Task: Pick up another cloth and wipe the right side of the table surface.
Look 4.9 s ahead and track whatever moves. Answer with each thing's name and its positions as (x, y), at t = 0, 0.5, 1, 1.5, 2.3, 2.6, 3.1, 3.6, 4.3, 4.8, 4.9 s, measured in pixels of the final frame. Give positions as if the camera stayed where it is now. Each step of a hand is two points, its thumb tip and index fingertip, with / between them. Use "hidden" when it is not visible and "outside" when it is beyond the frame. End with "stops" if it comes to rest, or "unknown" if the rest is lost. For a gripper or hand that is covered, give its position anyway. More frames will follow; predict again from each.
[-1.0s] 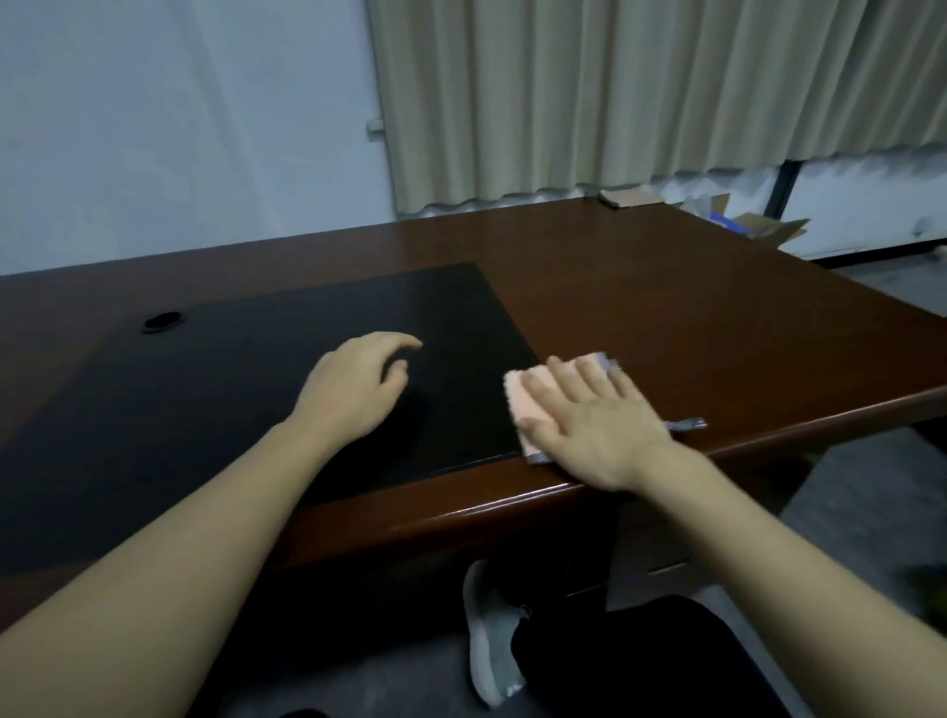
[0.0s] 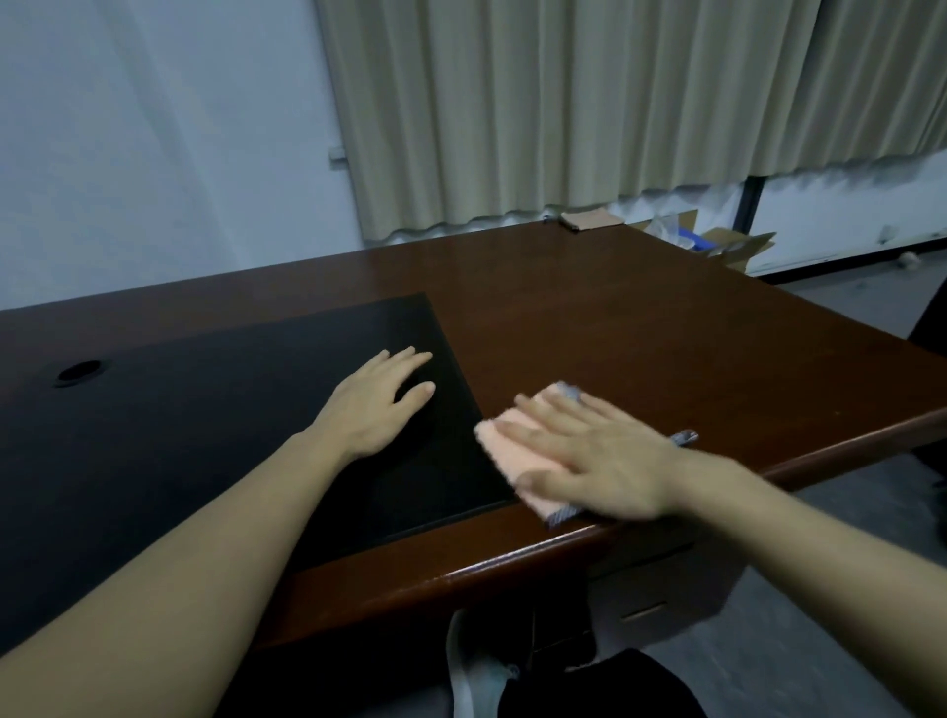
pink cloth with striped trim: (545, 449) (511, 406) (572, 370) (633, 428) (729, 399) (645, 436) (594, 363) (732, 353) (854, 368) (888, 369) (898, 364)
left hand: (429, 382)/(428, 352) (428, 385)/(433, 367) (427, 386)/(432, 366) (408, 384)/(426, 364) (525, 369)/(534, 352) (525, 353)/(527, 337) (523, 341)/(529, 342) (528, 341)/(530, 340) (533, 349)/(532, 343) stops
right hand: (522, 469)/(499, 410) (481, 424)/(472, 378) (537, 382)/(537, 346) (603, 441)/(585, 390) (694, 403)/(687, 364) (619, 451)/(595, 396) (564, 369)/(565, 336) (694, 355)/(697, 324) (809, 367)/(803, 344) (875, 366)/(849, 340) (883, 363)/(860, 336)

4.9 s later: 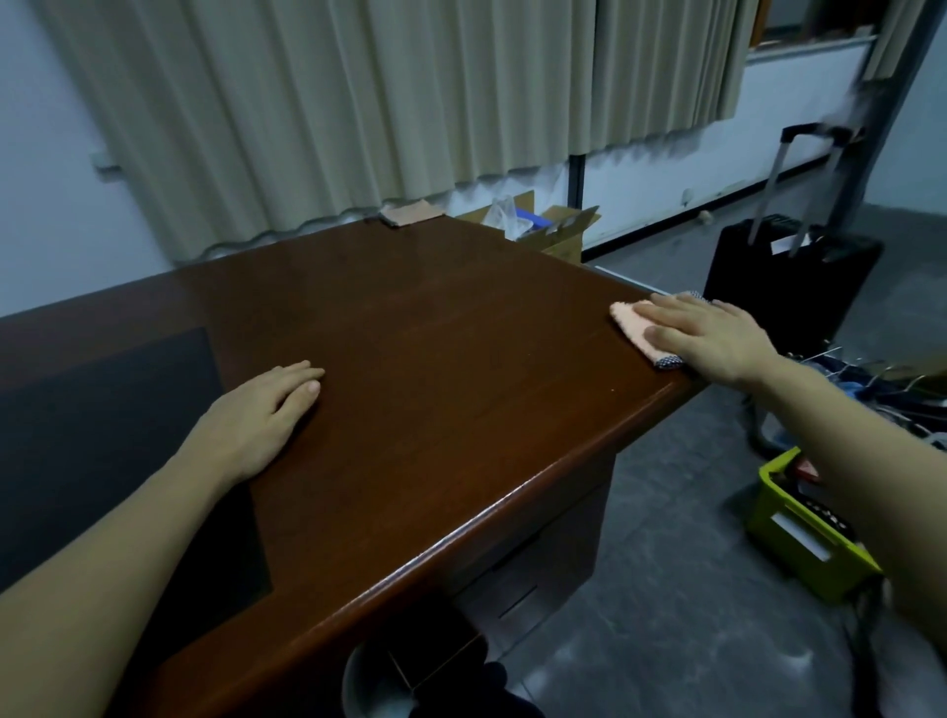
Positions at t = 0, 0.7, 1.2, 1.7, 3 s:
pink cloth with striped trim: (661, 329) (524, 295) (417, 370) (565, 340) (436, 238)
left hand: (315, 382)/(324, 369) (315, 379)/(325, 364) (313, 378)/(325, 365) (313, 381)/(324, 367) (333, 265)/(342, 260)
right hand: (647, 331)/(634, 305) (498, 302)/(501, 278) (398, 385)/(379, 350) (546, 348)/(533, 314) (421, 244)/(416, 229)

